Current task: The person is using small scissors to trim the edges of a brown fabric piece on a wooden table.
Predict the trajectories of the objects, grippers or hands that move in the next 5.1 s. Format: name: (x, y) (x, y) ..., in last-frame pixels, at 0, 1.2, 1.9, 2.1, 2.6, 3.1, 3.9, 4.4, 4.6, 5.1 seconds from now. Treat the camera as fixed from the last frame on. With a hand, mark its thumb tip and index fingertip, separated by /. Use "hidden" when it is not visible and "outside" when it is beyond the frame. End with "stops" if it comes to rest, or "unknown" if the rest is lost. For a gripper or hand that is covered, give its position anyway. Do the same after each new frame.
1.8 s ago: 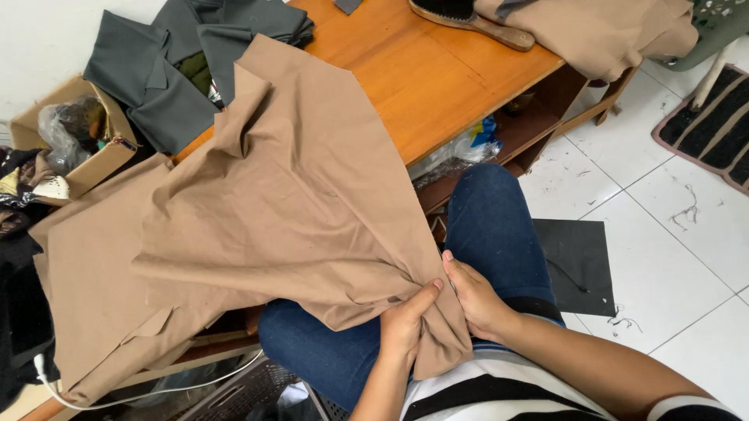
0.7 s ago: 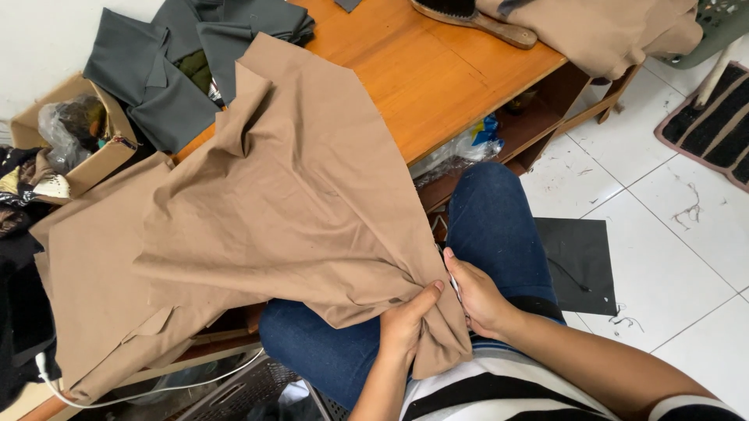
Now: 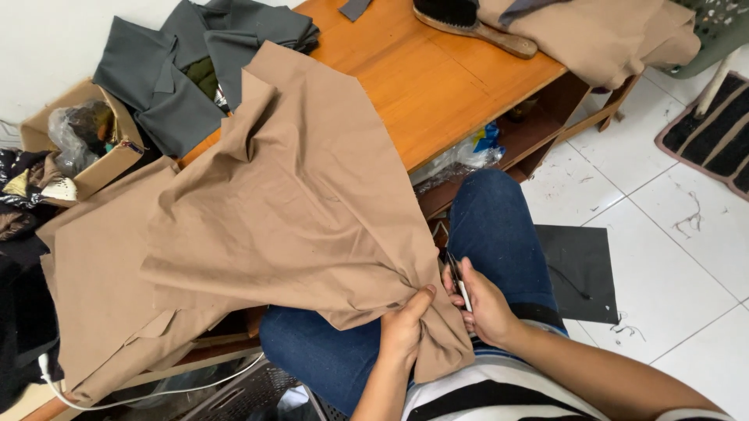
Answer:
brown fabric piece: (310, 208) (313, 193) (311, 195) (310, 195) (310, 195) (308, 197) (307, 202) stops
small black scissors: (459, 282) (451, 267) (452, 266) (451, 268) (450, 261) (447, 261) (450, 267) (452, 270) (453, 272) hidden
left hand: (431, 288)/(426, 280) (434, 247)/(434, 236) (430, 249)/(422, 238) (434, 252)/(422, 241) (429, 245)/(418, 237) (429, 245)/(417, 240) (428, 251)/(419, 243) (432, 257)/(419, 244) stops
right hand: (465, 256)/(450, 291) (455, 260)/(425, 253) (454, 256)/(430, 271) (453, 257)/(434, 276) (455, 256)/(424, 257) (450, 255)/(430, 280) (452, 256)/(423, 262) (452, 254)/(424, 264) (454, 257)/(438, 277) (451, 255)/(427, 278)

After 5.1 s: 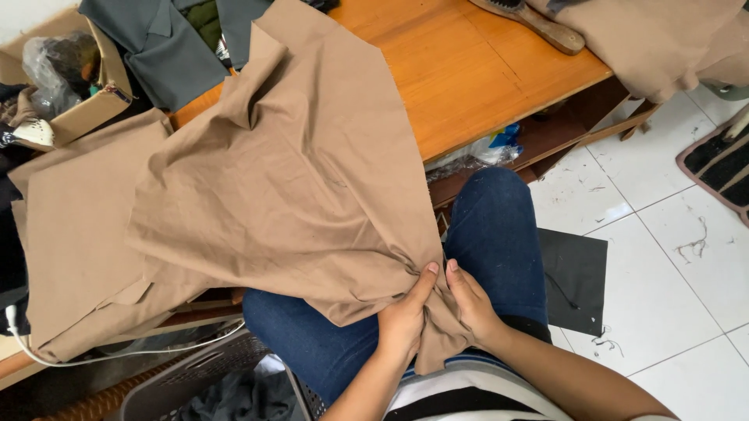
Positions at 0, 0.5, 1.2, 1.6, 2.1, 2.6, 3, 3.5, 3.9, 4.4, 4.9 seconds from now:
right hand: (451, 262)/(422, 281) (452, 263)/(425, 281) (453, 265)/(422, 273) (454, 262)/(418, 274) (454, 262)/(419, 267) (453, 262)/(427, 281) (451, 261)/(417, 266) (453, 261)/(419, 260) (450, 262)/(428, 276) (449, 260)/(424, 274) (450, 259)/(433, 281)

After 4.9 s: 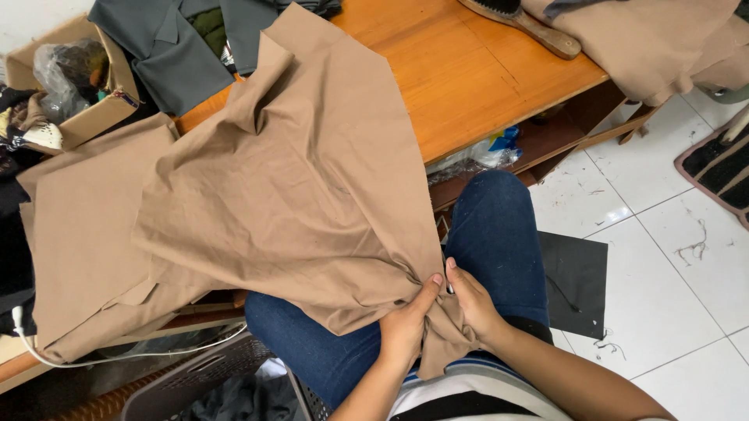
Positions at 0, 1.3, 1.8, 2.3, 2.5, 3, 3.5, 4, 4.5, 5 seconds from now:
right hand: (450, 260)/(433, 282) (449, 258)/(431, 273) (451, 255)/(424, 264) (448, 253)/(423, 262) (448, 252)/(420, 260) (449, 252)/(422, 256) (450, 248)/(424, 259) (450, 247)/(426, 257) stops

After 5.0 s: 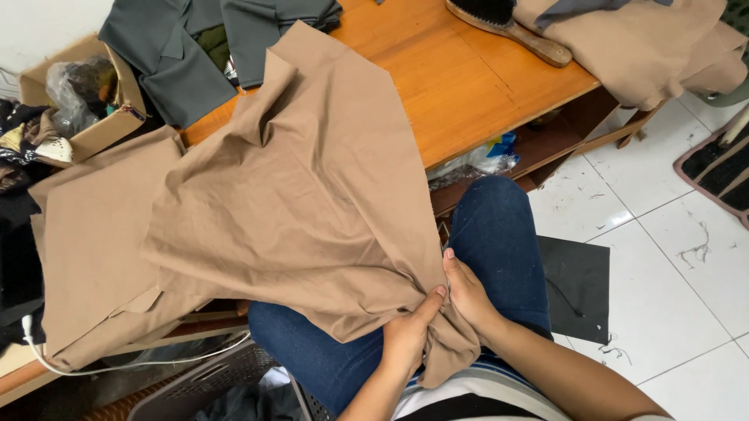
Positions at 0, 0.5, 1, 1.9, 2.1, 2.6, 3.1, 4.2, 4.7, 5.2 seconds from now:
brown fabric piece: (315, 205) (316, 206) (317, 206) (317, 206) (317, 206) (317, 207) (318, 208) (396, 187) (306, 223) (309, 218)
small black scissors: (447, 278) (448, 275) hidden hidden (449, 272) (448, 270) (448, 268) (531, 321) (488, 280) (471, 280)
left hand: (439, 289)/(427, 269) (441, 291)/(432, 273) (441, 292)/(431, 275) (443, 294)/(431, 274) (442, 293)/(433, 277) (443, 294)/(438, 281) (444, 297)/(434, 281) (494, 294)/(509, 291) (421, 292)/(411, 284) (427, 293)/(411, 284)
right hand: (448, 249)/(422, 258) (449, 246)/(421, 261) (448, 245)/(417, 252) (448, 242)/(422, 248) (449, 240)/(420, 257) (449, 236)/(418, 251) (449, 237)/(417, 241) (509, 312)/(508, 323) (495, 264)/(465, 270) (477, 270)/(457, 281)

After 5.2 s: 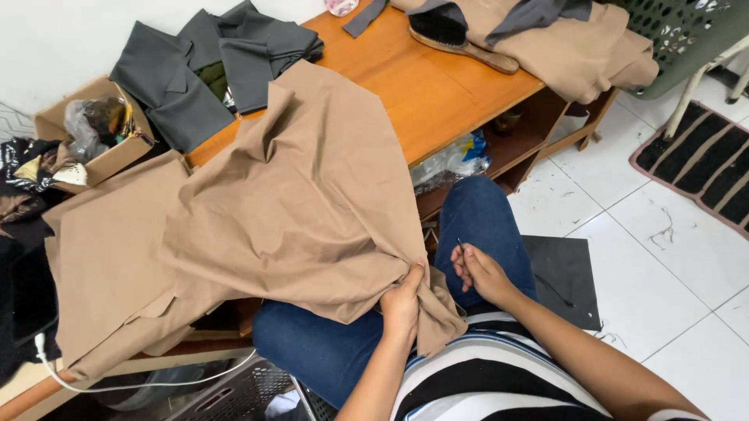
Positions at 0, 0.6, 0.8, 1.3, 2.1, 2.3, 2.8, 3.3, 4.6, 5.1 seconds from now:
brown fabric piece: (314, 208) (312, 203) (312, 201) (312, 201) (312, 202) (312, 202) (312, 202) (314, 202) (319, 190) (341, 181)
small black scissors: (463, 256) (462, 227) (442, 249) (441, 270) (436, 278) (436, 277) (436, 278) (436, 279) (459, 253) (458, 228)
left hand: (425, 261)/(410, 262) (423, 251)/(402, 256) (423, 249)/(406, 254) (425, 257)/(429, 269) (433, 259)/(407, 257) (430, 256)/(404, 254) (431, 262)/(415, 262) (423, 252)/(428, 267) (422, 218)/(420, 222) (458, 201)/(429, 233)
right hand: (467, 245)/(451, 261) (449, 225)/(438, 235) (414, 256)/(416, 262) (440, 253)/(433, 281) (437, 258)/(436, 285) (437, 256)/(433, 285) (440, 258)/(433, 287) (438, 259)/(432, 288) (443, 258)/(447, 265) (455, 208)/(438, 212)

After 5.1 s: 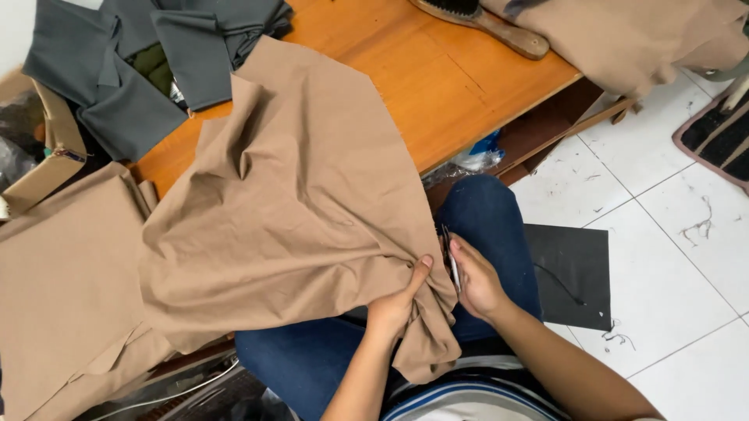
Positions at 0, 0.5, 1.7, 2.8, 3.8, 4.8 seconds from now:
small black scissors: (451, 260) (455, 277) (456, 296) hidden hidden hidden
left hand: (447, 246)/(417, 262) (440, 253)/(408, 258) (448, 254)/(412, 257) (445, 255)/(411, 259) (449, 258)/(415, 262) (446, 266)/(412, 267)
right hand: (449, 235)/(429, 237) (454, 257)/(427, 252) (455, 257)/(424, 265) (453, 258)/(426, 270) (453, 250)/(426, 268) (453, 249)/(426, 261)

